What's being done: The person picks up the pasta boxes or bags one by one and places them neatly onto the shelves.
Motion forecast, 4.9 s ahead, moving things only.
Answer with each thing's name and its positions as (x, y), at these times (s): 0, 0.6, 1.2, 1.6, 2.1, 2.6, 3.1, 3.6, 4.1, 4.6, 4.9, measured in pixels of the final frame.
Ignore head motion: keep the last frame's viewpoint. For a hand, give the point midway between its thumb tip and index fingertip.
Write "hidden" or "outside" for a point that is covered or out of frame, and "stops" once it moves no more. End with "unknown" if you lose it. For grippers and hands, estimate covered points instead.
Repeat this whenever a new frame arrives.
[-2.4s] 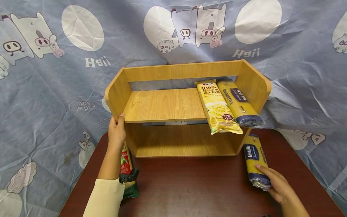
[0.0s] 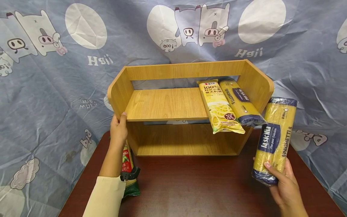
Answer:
large yellow and blue La Sicilia spaghetti bag: hidden (284, 137) (283, 134) (267, 134) (240, 137) (221, 138) (205, 142) (199, 140) (200, 137) (200, 132) (200, 128)

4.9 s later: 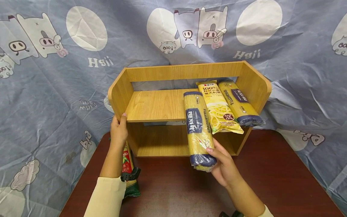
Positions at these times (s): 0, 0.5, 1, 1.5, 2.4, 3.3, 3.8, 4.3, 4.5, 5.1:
large yellow and blue La Sicilia spaghetti bag: (199, 128) (198, 121) (197, 113) (196, 113) (195, 106) stops
left hand: (128, 112) (128, 112) (128, 112) (128, 112) (128, 112) (127, 112) (122, 122) (120, 138) (120, 147) (119, 164)
right hand: (208, 141) (209, 132) (209, 123) (202, 132) (200, 124) (194, 138) (210, 134) (241, 113) (256, 104) (269, 88)

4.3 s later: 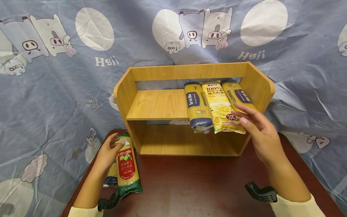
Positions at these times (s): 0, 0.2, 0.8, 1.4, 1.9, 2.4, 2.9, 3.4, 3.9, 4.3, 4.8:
left hand: (124, 136) (124, 145) (123, 161) (124, 165) (126, 168) (128, 167) (128, 165) stops
right hand: (244, 113) (259, 104) (273, 88) (267, 87) (270, 88) stops

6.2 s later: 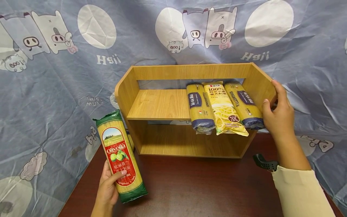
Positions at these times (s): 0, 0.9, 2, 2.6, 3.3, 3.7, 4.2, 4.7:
green and red Olivoila spaghetti bag: (120, 156) (143, 150) (154, 144) (158, 134) (163, 123) stops
left hand: (124, 161) (143, 154) (154, 144) (158, 132) (162, 123) (160, 122) (157, 130) (154, 134)

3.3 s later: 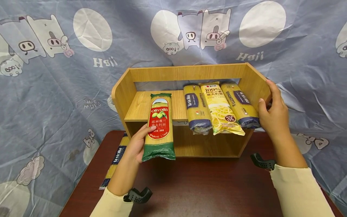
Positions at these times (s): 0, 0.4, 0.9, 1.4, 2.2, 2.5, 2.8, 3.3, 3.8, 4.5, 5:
green and red Olivoila spaghetti bag: (160, 124) (160, 122) (160, 122) (161, 122) (168, 115) (171, 112) (175, 109) stops
left hand: (159, 124) (157, 123) (154, 131) (152, 136) (160, 127) (164, 122) (168, 119) (168, 119) (165, 125) (155, 135) (140, 144)

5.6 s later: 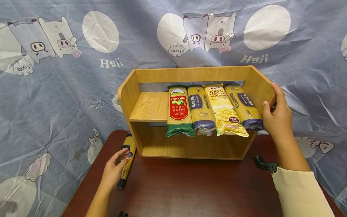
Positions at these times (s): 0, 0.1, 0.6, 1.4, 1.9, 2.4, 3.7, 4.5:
left hand: (132, 152) (130, 154) (121, 161) (121, 168) (124, 168) (130, 172) (133, 169) (133, 167)

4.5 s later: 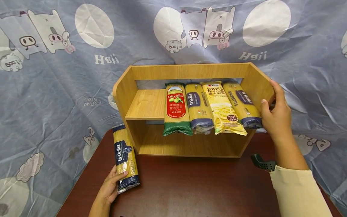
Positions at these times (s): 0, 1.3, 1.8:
slim yellow and navy La Sicilia spaghetti bag: (125, 157) (119, 152) (117, 151)

